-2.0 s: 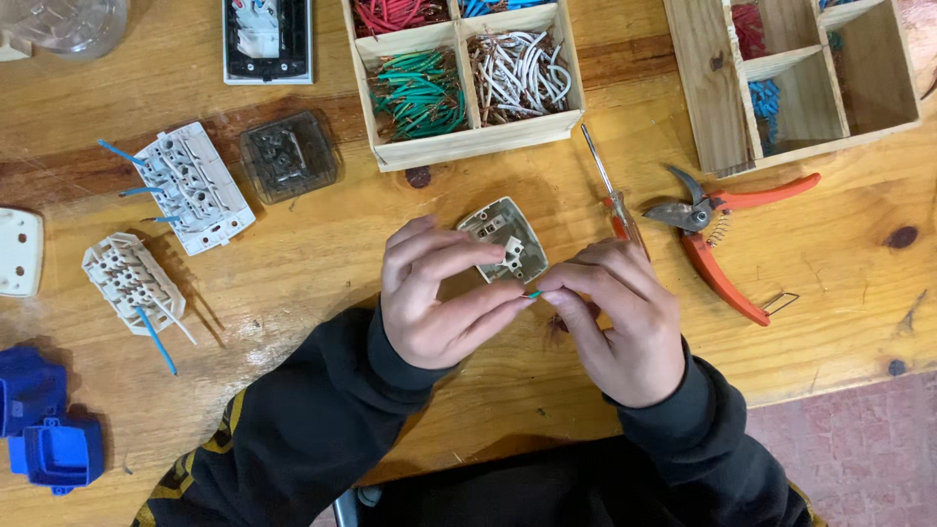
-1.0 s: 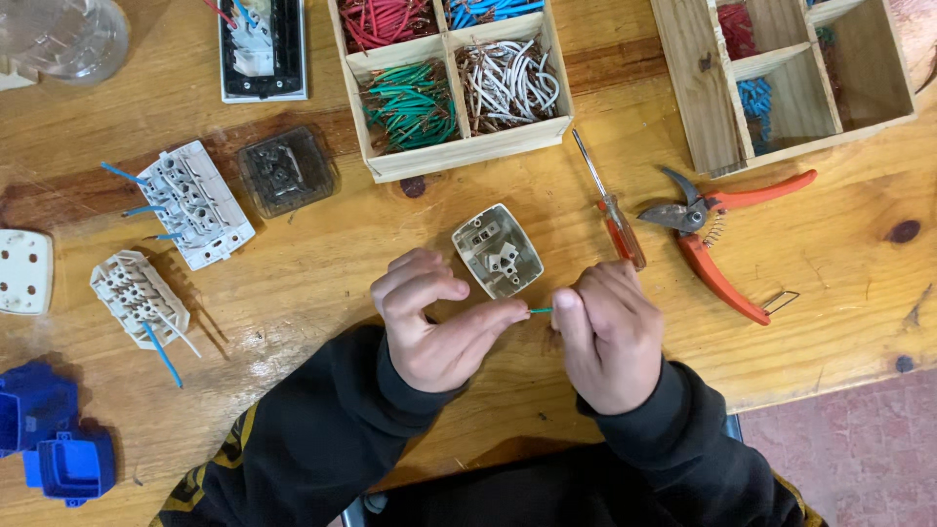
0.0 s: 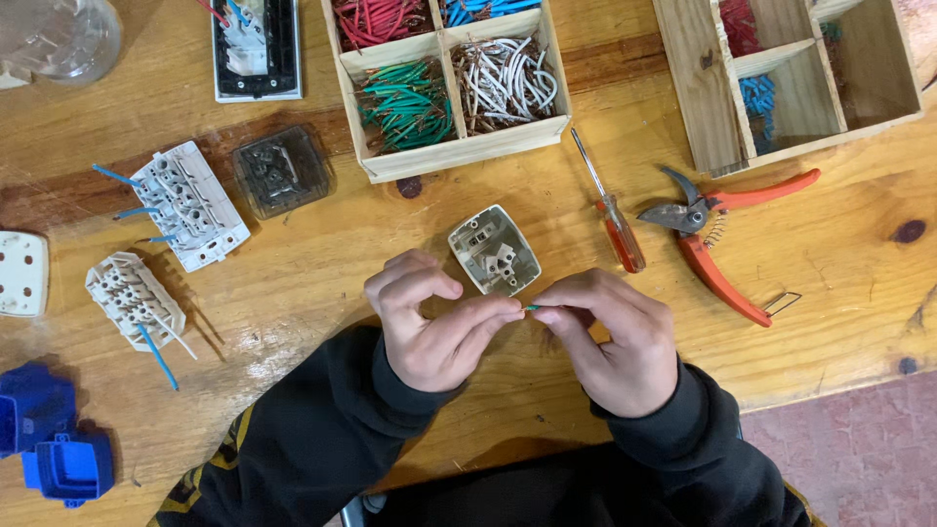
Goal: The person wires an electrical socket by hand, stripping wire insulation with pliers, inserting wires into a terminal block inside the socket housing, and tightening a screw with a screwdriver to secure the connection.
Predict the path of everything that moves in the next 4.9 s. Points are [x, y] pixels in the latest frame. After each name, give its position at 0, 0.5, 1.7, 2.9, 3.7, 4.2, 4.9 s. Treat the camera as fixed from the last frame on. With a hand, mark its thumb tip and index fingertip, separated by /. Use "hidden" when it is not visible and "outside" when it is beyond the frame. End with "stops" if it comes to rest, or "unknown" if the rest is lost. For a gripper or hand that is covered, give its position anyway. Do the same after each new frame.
short green wire: [533, 307] [529, 304] hidden hidden hidden [516, 277] [512, 276]
left hand: [512, 307]/[514, 308] [507, 308]/[510, 308] [658, 144]/[647, 143] [885, 51]/[912, 35] [516, 302]/[491, 222] [513, 298]/[482, 225] [511, 297]/[480, 225]
right hand: [536, 301]/[534, 309] [537, 294]/[529, 303] [565, 317]/[564, 311] [597, 327]/[598, 314] [565, 307]/[537, 286] [530, 299]/[511, 292] [524, 290]/[506, 287]

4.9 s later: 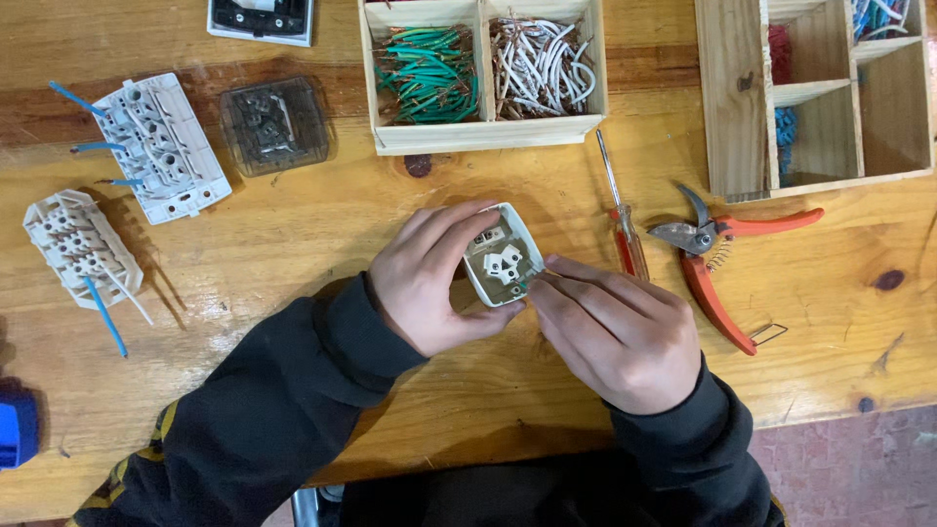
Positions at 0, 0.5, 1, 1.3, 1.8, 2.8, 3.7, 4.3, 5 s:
left hand: [518, 296]/[499, 216] [519, 302]/[499, 218] [516, 303]/[497, 219] [519, 304]/[497, 220] [523, 308]/[497, 220] [512, 303]/[492, 210] [514, 305]/[493, 211] [523, 317]/[492, 212] [528, 302]/[496, 213]
right hand: [543, 293]/[525, 288] [542, 311]/[527, 294] [536, 305]/[531, 292] [529, 305]/[530, 288] [526, 293]/[546, 306] [536, 290]/[567, 296] [531, 294]/[540, 274] [551, 289]/[561, 301] [537, 287]/[532, 292]

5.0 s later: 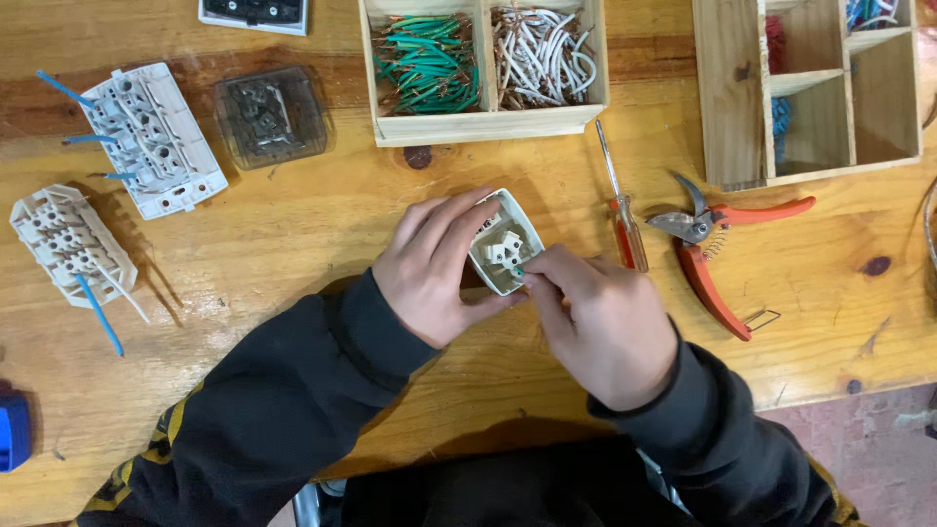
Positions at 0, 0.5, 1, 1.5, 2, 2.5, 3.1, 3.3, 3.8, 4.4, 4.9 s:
orange-handled screwdriver: [621, 202] [621, 202] [621, 202] [621, 202] [621, 202] [621, 202] [615, 304] [580, 299] [562, 291] [514, 320] [535, 341]
left hand: [529, 290]/[497, 201] [525, 287]/[496, 202] [518, 278]/[494, 200] [512, 277]/[503, 217] [515, 279]/[507, 223] [512, 279]/[505, 223] [531, 303]/[503, 226] [531, 318]/[501, 225] [511, 280]/[506, 226] [496, 283]/[497, 225] [500, 285]/[502, 227]
right hand: [538, 276]/[534, 280] [545, 283]/[539, 272] [530, 283]/[531, 275] [523, 295]/[526, 284] [532, 284]/[528, 299] [604, 260]/[655, 241] [622, 347]/[638, 288] [575, 341]/[596, 285] [556, 334]/[580, 280] [566, 312]/[524, 296] [534, 412]/[517, 408]

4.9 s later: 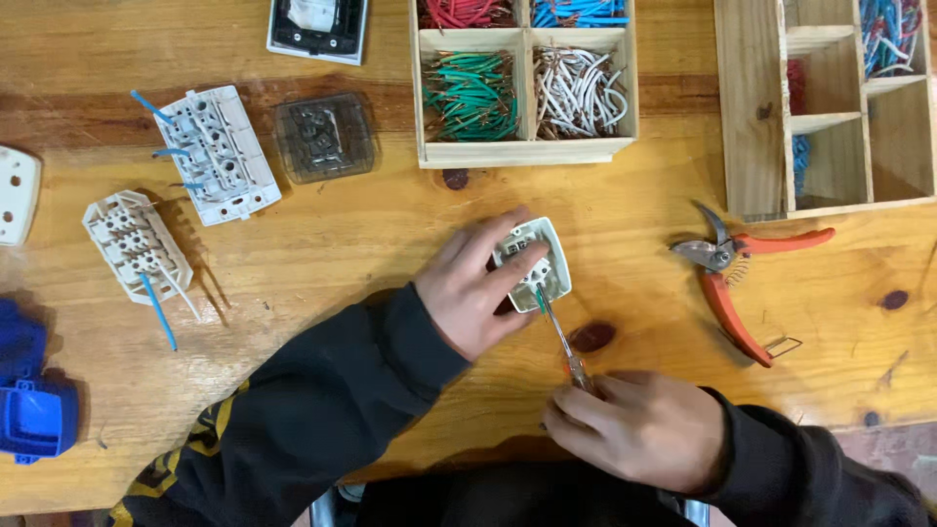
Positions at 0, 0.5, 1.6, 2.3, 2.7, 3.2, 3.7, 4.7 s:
orange-handled screwdriver: [570, 356] [581, 317] hidden [556, 301] hidden hidden hidden hidden
left hand: [535, 301]/[542, 246] [534, 300]/[540, 243] [534, 298]/[536, 243] [528, 294]/[536, 245] [526, 303]/[535, 242] [528, 297]/[537, 243] [539, 296]/[519, 208] [554, 302]/[526, 212]
right hand: [568, 424]/[551, 419] [629, 364]/[596, 337] [599, 294]/[602, 326] [553, 313]/[557, 265] [557, 332]/[572, 256] [559, 318]/[606, 316] [578, 333]/[617, 342] [607, 284]/[610, 289]

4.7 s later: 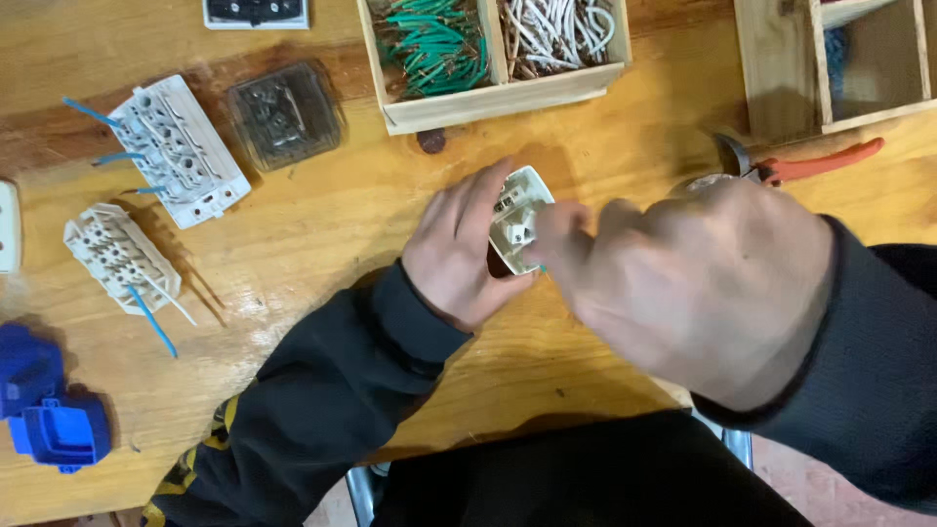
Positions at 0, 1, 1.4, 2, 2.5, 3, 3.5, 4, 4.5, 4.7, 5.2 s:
white square socket housing: [523, 221] [527, 216] [528, 200] [521, 202] [533, 205] [533, 205] [521, 201] [508, 188] [500, 173] [499, 174] [491, 177]
short green wire: hidden hidden hidden hidden [543, 244] [537, 244] [543, 243] [531, 228] [522, 217] [518, 220] [514, 218]
orange-handled screwdriver: hidden hidden hidden hidden [647, 203] hidden hidden hidden [570, 197] [567, 200] [561, 205]
left hand: [551, 257]/[506, 160] [546, 250]/[506, 157] [530, 238]/[508, 154] [532, 253]/[509, 150] [556, 256]/[518, 148] [554, 253]/[519, 148] [546, 252]/[512, 143] [530, 235]/[495, 132] [543, 226]/[480, 121] [539, 227]/[481, 123] [532, 223]/[466, 124]
right hand: [595, 232]/[600, 238] [581, 264]/[638, 301] [556, 269]/[590, 267] [643, 257]/[643, 252] [670, 230]/[741, 220] [667, 209]/[712, 221] [699, 198]/[707, 236] [656, 197]/[667, 232] [643, 181]/[675, 230] [630, 182]/[655, 227] [639, 182]/[653, 228]

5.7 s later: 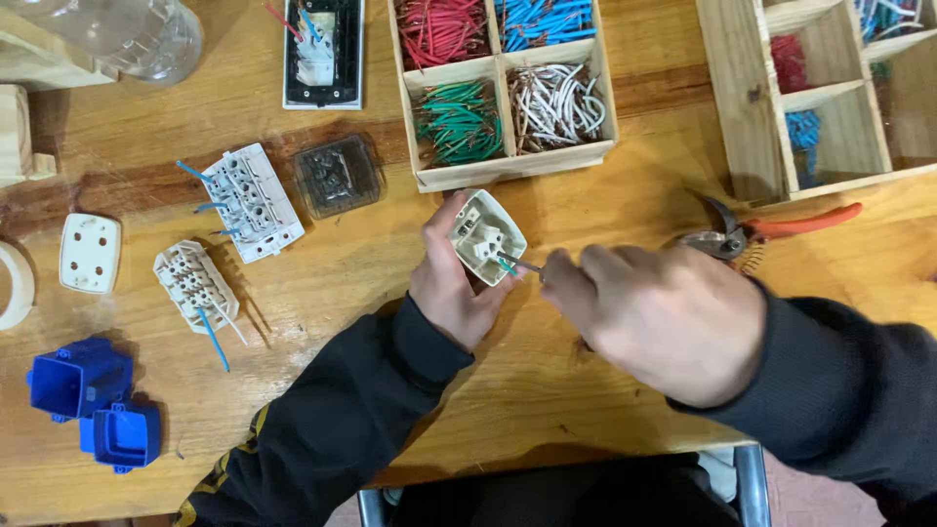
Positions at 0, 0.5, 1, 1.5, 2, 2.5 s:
white square socket housing: [486, 237] [483, 241] [487, 240] [485, 237] [489, 243] [521, 269]
short green wire: [507, 266] [504, 270] [507, 272] [503, 271] [505, 275] [536, 306]
orange-handled screwdriver: [536, 269] [527, 279] [537, 286] [607, 280] [659, 277] [699, 274]
left hand: [518, 270]/[459, 200] [518, 273]/[455, 199] [518, 282]/[464, 197] [508, 276]/[466, 197] [518, 282]/[472, 199] [540, 315]/[504, 222]
right hand: [551, 293]/[577, 279] [554, 318]/[542, 291] [578, 316]/[548, 300] [533, 274]/[576, 265] [516, 303]/[587, 308] [703, 306]/[725, 284]

